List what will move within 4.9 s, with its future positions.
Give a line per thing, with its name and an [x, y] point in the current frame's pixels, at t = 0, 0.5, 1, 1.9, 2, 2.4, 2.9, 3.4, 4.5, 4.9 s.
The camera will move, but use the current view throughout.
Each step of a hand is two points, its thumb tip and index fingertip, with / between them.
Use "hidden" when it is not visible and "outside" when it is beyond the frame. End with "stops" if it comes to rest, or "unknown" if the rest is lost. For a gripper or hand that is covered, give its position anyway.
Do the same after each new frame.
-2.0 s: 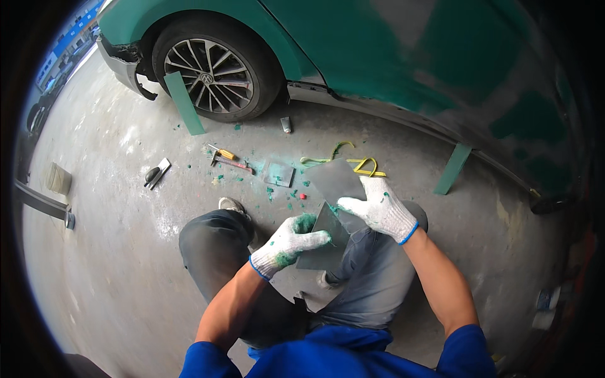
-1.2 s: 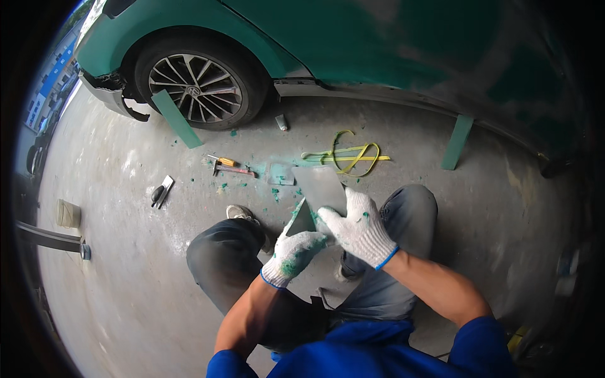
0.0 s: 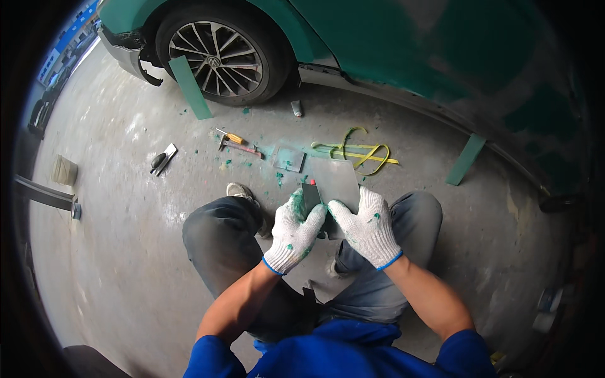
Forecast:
dark steel scraper blade: [314, 206] [343, 238] [320, 207] [335, 235] [337, 210] [312, 209] [332, 217] [342, 206] [325, 256] [337, 182]
light steel scraper blade: [337, 191] [353, 189] [348, 190] [358, 189] [377, 173] [336, 190] [359, 174] [369, 182] [344, 194] [385, 171]
left hand: [321, 210]/[318, 200] [333, 226]/[329, 226] [327, 208]/[316, 190] [335, 235]/[339, 215] [330, 234]/[336, 205] [331, 221]/[334, 211] [340, 231]/[345, 217] [328, 202]/[337, 205] [341, 237]/[337, 238] [317, 208]/[329, 183]
right hand: [334, 204]/[343, 198] [350, 201]/[357, 191] [340, 204]/[351, 199] [361, 204]/[365, 191] [369, 188]/[373, 176] [339, 199]/[350, 192] [345, 194]/[346, 187] [365, 189]/[365, 181] [345, 214]/[346, 194] [376, 177]/[376, 170]

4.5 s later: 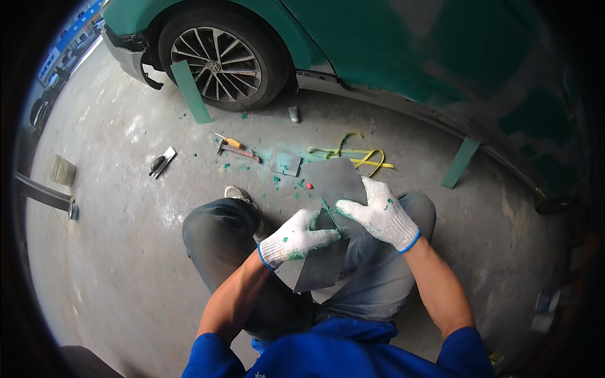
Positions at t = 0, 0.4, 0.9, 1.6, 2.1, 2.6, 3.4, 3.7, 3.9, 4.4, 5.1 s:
dark steel scraper blade: [321, 253] [332, 181] [316, 179] [311, 183] [315, 201] [302, 191] [327, 215] [312, 197] [338, 213] [297, 192] [324, 189]
light steel scraper blade: [338, 193] [378, 171] [350, 186] [344, 185] [373, 152] [337, 205] [343, 245] [332, 241] [300, 203] [319, 216] [329, 207]
left hand: [337, 235]/[332, 236] [313, 205]/[325, 183] [324, 200]/[314, 185] [314, 189]/[301, 170] [311, 190]/[304, 200] [294, 184]/[290, 193] [324, 205]/[313, 207] [318, 193]/[309, 197] [336, 203]/[321, 205] [280, 175]/[286, 181] [316, 206]/[307, 194]
right hand: [340, 211]/[341, 193] [369, 178]/[369, 172] [338, 191]/[342, 181] [337, 187]/[337, 181] [375, 153]/[371, 149] [327, 228]/[330, 225] [307, 245]/[300, 232] [300, 246]/[294, 235] [304, 230]/[300, 237] [329, 222]/[323, 213] [324, 212]/[328, 198]

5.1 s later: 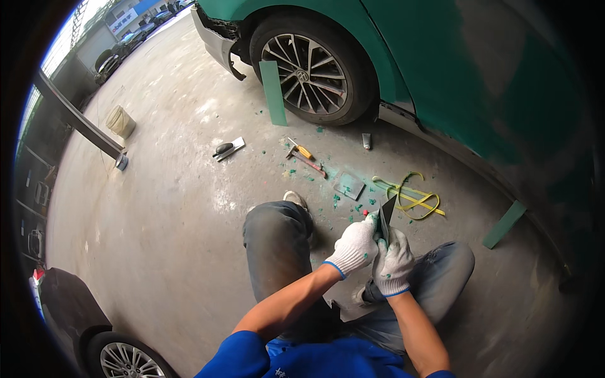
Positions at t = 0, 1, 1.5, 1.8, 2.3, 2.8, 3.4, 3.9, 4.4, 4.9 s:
dark steel scraper blade: [386, 219] [396, 231] [421, 272] [409, 266] [355, 206] [384, 240] [379, 265] [375, 285] stops
light steel scraper blade: [387, 236] [406, 263] [392, 269] [382, 273] [363, 281] [432, 274] [419, 300] [437, 305] [429, 297] [434, 245]
yellow plastic putty spreader: hidden hidden hidden [448, 288] [448, 288] [448, 288] [434, 284] [450, 277] [420, 235] [421, 217]
left hand: [374, 233]/[369, 219] [385, 226]/[388, 230] [416, 261]/[415, 265] [396, 257]/[399, 255] [336, 225]/[349, 203] [371, 238]/[374, 223] [358, 285]/[385, 260] [377, 278]/[395, 259] [399, 249]/[398, 244] [404, 234]/[406, 217]
right hand: [381, 239]/[388, 228] [404, 248]/[397, 254] [399, 251]/[393, 241] [370, 242]/[358, 237] [377, 272]/[367, 276] [436, 282]/[435, 280] [434, 288]/[427, 297] [449, 289]/[443, 289] [442, 261]/[418, 263] [446, 230]/[443, 228]

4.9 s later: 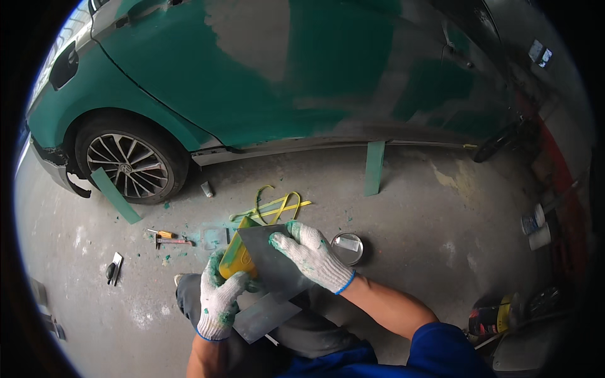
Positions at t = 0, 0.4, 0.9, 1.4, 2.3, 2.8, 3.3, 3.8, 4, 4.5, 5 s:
light steel scraper blade: [276, 260] [279, 266] [289, 250] [288, 265] [283, 276] [279, 290] [276, 296] [274, 267] [266, 282] [276, 261] [274, 280]
yellow plastic putty spreader: [239, 251] [243, 239] [249, 257] [247, 264] [247, 272] [252, 258] [256, 255] [244, 249] [253, 238] [237, 257] [236, 250]
left hand: [242, 272]/[239, 254] [240, 258]/[244, 252] [259, 277]/[251, 254] [261, 285]/[252, 260] [263, 289]/[252, 261] [259, 291]/[253, 270] [257, 289]/[252, 260] [253, 271]/[248, 245] [254, 275]/[250, 258] stops
right hand: [275, 242]/[275, 240] [269, 252]/[264, 237] [283, 238]/[284, 220] [278, 260]/[273, 241] [269, 266]/[270, 253] [270, 286]/[264, 273] [262, 286]/[263, 269] [265, 260]/[259, 247] [254, 269]/[258, 250] [267, 251]/[266, 236] [265, 277]/[257, 265]

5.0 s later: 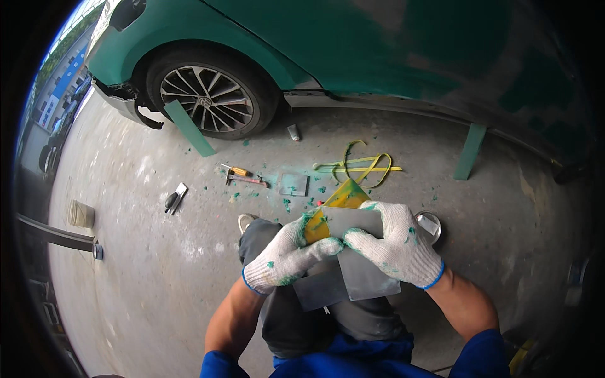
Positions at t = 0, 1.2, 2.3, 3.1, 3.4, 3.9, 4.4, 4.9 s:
light steel scraper blade: [362, 252] [363, 250] [367, 231] [362, 253] [351, 267] [345, 263] [363, 233] [356, 230]
yellow plastic putty spreader: [333, 210] [349, 206] [324, 221] [328, 229] [339, 213] [345, 209] [322, 227] [318, 222]
left hand: [341, 247]/[338, 223] [342, 253]/[343, 214] [337, 243]/[329, 207] [331, 253]/[327, 212] [333, 250]/[332, 227] [332, 255]/[333, 220] [335, 256]/[320, 212] [328, 238]/[319, 207]
right hand: [353, 246]/[347, 230] [353, 251]/[352, 230] [355, 220]/[356, 205] [350, 238]/[353, 223] [340, 251]/[344, 239] [336, 244]/[345, 224] [356, 220]/[365, 204] [348, 216]/[363, 196]

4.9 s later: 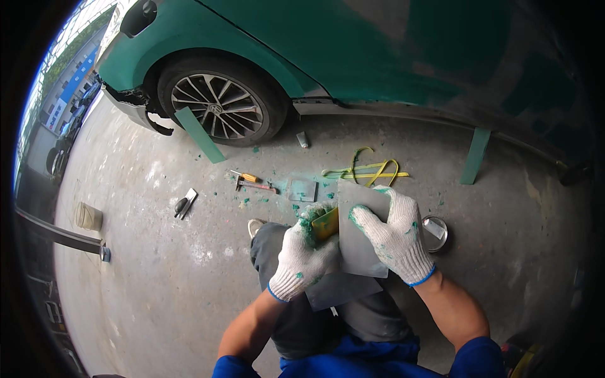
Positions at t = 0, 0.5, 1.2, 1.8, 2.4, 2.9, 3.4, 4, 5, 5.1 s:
light steel scraper blade: [363, 231] [355, 246] [351, 254] [361, 250] [361, 238] [358, 236] [352, 252] [368, 221] [360, 235] [367, 224]
yellow plastic putty spreader: [326, 224] [321, 234] [324, 233] [327, 232] [326, 229] [325, 225] [340, 215] [329, 228] [323, 231] [328, 222]
left hand: [336, 240]/[328, 209] [340, 245]/[338, 223] [344, 243]/[344, 224] [343, 241]/[340, 216] [347, 240]/[343, 220] [342, 242]/[337, 220] [340, 245]/[340, 220] [332, 239]/[338, 214] [333, 221]/[335, 217] [339, 226]/[335, 216]
right hand: [355, 217]/[369, 198] [344, 233]/[352, 212] [342, 236]/[348, 215] [350, 242]/[356, 224] [352, 226]/[361, 208] [351, 224]/[361, 208] [346, 237]/[350, 221] [357, 208]/[367, 189] [354, 225]/[347, 209] [359, 215]/[354, 197]

